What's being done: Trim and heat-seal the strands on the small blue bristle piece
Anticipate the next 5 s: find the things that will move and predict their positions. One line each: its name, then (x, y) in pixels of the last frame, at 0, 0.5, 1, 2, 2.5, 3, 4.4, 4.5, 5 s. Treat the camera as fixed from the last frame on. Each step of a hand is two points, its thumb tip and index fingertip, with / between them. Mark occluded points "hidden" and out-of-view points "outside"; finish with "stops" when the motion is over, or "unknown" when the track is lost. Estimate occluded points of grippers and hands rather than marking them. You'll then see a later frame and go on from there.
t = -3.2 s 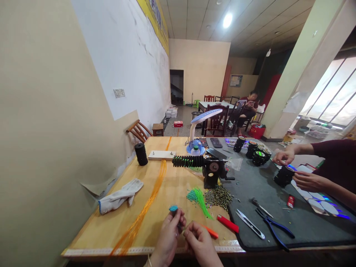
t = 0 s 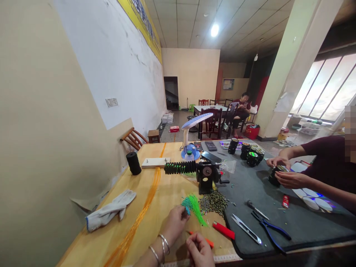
small blue bristle piece: (186, 211) (188, 211) (177, 223) (174, 226) (173, 226) (172, 227) (174, 232) stops
left hand: (188, 216)/(189, 218) (192, 215)/(190, 216) (186, 226)/(183, 232) (186, 232)/(184, 231) (184, 230)/(182, 231) (183, 230)/(182, 230) (184, 239)/(184, 237) (184, 239)/(183, 236) (184, 241)/(184, 241)
right hand: (188, 237)/(189, 244) (192, 235)/(191, 241) (186, 234)/(186, 241) (187, 232)/(185, 238) (188, 231)/(186, 232) (185, 230)/(187, 236) (190, 229)/(192, 237) (187, 235)/(191, 242) (185, 239)/(189, 246)

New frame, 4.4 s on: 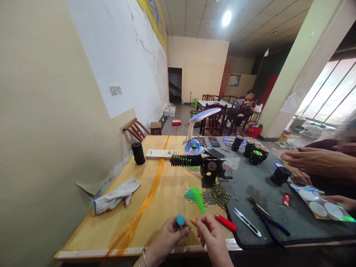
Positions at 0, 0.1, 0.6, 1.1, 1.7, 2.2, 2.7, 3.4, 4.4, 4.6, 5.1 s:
small blue bristle piece: (180, 221) (180, 221) (181, 222) (181, 223) (181, 225) (183, 226) (174, 214) (179, 219) (179, 221) (178, 222) (187, 236)
left hand: (190, 228)/(189, 226) (190, 227)/(188, 225) (190, 230)/(189, 229) (191, 230)/(189, 228) (191, 227)/(192, 227) (193, 228)/(188, 232) (179, 214)/(178, 217) (191, 225)/(189, 219) (189, 224)/(187, 228) (188, 222)/(185, 228) (188, 232)/(192, 240)
right hand: (197, 219)/(198, 227) (194, 224)/(196, 231) (190, 228)/(194, 235) (190, 230)/(194, 236) (190, 226)/(193, 233) (190, 230)/(191, 236) (193, 227)/(196, 232) (196, 224)/(192, 216) (198, 223)/(198, 231) (196, 224)/(197, 233) (193, 225)/(192, 236)

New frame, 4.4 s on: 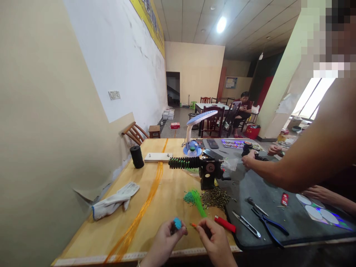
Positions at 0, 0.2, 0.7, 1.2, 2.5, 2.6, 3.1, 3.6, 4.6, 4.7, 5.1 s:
small blue bristle piece: (177, 224) (176, 224) (186, 239) (177, 223) (171, 222) (172, 222) (175, 224) (180, 228) (181, 223) (182, 225) (188, 233)
orange needle tool: (195, 227) (195, 227) (195, 227) hidden (201, 226) (198, 226) (192, 230) (193, 232) (196, 237) stops
left hand: (187, 226)/(186, 230) (187, 224)/(184, 230) (187, 235)/(191, 243) (188, 222)/(186, 229) (180, 221)/(179, 229) (182, 221)/(180, 228) (184, 224)/(183, 228) (189, 227)/(187, 232) (190, 227)/(185, 230) (188, 228)/(185, 233) (183, 233)/(189, 231)
right hand: (197, 225)/(197, 233) (195, 227)/(196, 236) (192, 227)/(191, 238) (191, 227)/(191, 231) (199, 224)/(198, 230) (199, 223)/(195, 233) (191, 231)/(187, 229) (191, 233)/(188, 226) (197, 242)/(188, 236) (198, 242)/(188, 236) (195, 238)/(189, 232)

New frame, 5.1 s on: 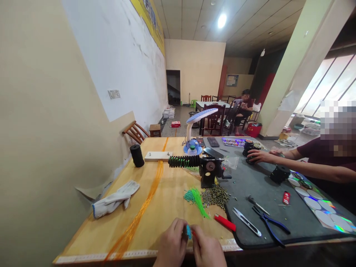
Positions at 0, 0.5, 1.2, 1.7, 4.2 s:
small blue bristle piece: (188, 232) (179, 224) (182, 229) (196, 244) (178, 224)
orange needle tool: (195, 235) (195, 233) (198, 236) (213, 254) (193, 228)
left hand: (183, 232)/(189, 230) (188, 224)/(185, 230) (193, 229)/(190, 233) (205, 250)/(206, 244) (189, 226)/(188, 234)
right hand: (195, 237)/(189, 231) (193, 235)/(191, 235) (198, 235)/(197, 240) (207, 253)/(205, 256) unknown

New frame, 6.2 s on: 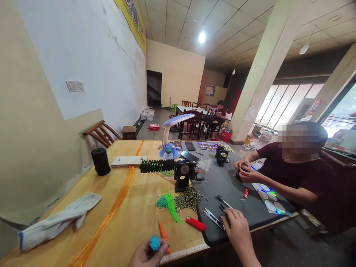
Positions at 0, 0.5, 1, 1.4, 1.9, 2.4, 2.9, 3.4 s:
small blue bristle piece: hidden (151, 241) (152, 244) (153, 243) (153, 247) (145, 243) (151, 242) (157, 248)
silver thread snips: (214, 219) (211, 222) (168, 248) (167, 246) (177, 243) (209, 214) (216, 219) (216, 219)
red lighter: (195, 224) (195, 224) (195, 224) (195, 224) (195, 224) (195, 224) (187, 223) (174, 244)
right hand: (223, 216)/(223, 212) (206, 221)/(206, 222) (167, 251)/(166, 256) (171, 246)/(169, 257) (180, 241)/(178, 252) (206, 215)/(206, 210) (185, 218)/(182, 230) (170, 232)/(170, 250)

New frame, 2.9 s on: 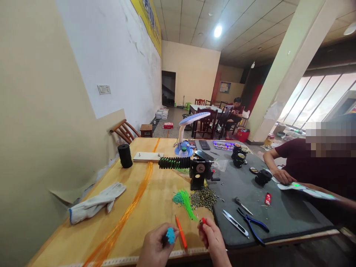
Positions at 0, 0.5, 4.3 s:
small blue bristle piece: (170, 236) (176, 243) hidden
red lighter: (204, 223) (192, 242) (213, 221)
right hand: (202, 218)/(198, 229) (187, 230)/(187, 247) (177, 252)/(174, 247)

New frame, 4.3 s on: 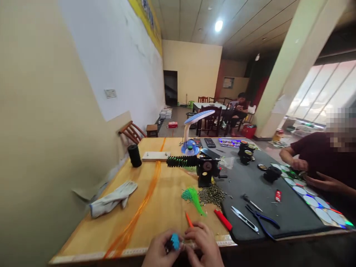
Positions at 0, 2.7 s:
right hand: (189, 245)/(186, 240) (145, 241)/(137, 233)

